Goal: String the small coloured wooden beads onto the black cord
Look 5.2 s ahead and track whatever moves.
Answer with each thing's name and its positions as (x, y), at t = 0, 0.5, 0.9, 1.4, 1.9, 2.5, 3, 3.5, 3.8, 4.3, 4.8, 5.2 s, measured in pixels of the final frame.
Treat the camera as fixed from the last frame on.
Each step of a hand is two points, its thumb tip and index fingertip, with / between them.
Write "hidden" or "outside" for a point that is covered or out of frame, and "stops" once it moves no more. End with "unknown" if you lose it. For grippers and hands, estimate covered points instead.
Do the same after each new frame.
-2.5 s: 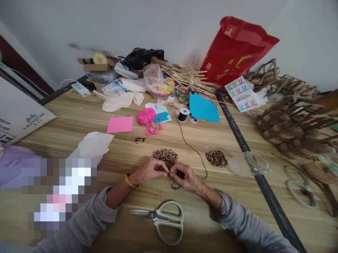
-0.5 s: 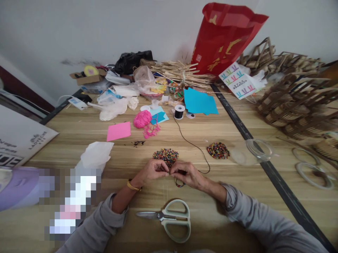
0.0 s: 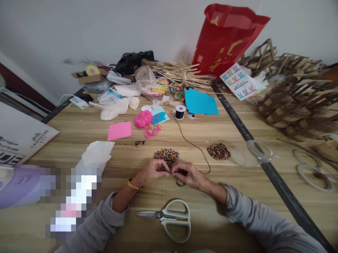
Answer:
left hand: (171, 176)/(169, 173) (171, 177)/(168, 174) (171, 176)/(169, 175) (172, 177)/(169, 176) (169, 172)/(168, 172) (168, 167)/(170, 168) (168, 167)/(171, 168) (169, 169)/(169, 168) (170, 171)/(171, 169) stops
right hand: (173, 174)/(172, 175) (171, 176)/(173, 176) (172, 183)/(174, 182) (171, 180)/(173, 177) (173, 172)/(172, 175) (174, 166)/(175, 169) (174, 167)/(175, 169) (173, 170)/(172, 170) (173, 170)/(174, 171) (173, 171)/(174, 174) stops

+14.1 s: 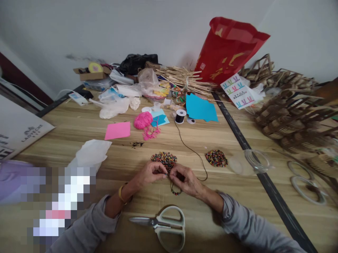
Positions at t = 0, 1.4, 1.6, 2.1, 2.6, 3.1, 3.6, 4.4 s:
right hand: (171, 177)/(172, 180) (172, 177)/(172, 180) (171, 177)/(172, 180) (171, 177)/(172, 180) (170, 177)/(171, 180) (169, 178)/(170, 180) (168, 180)/(171, 180) (171, 181)/(178, 188)

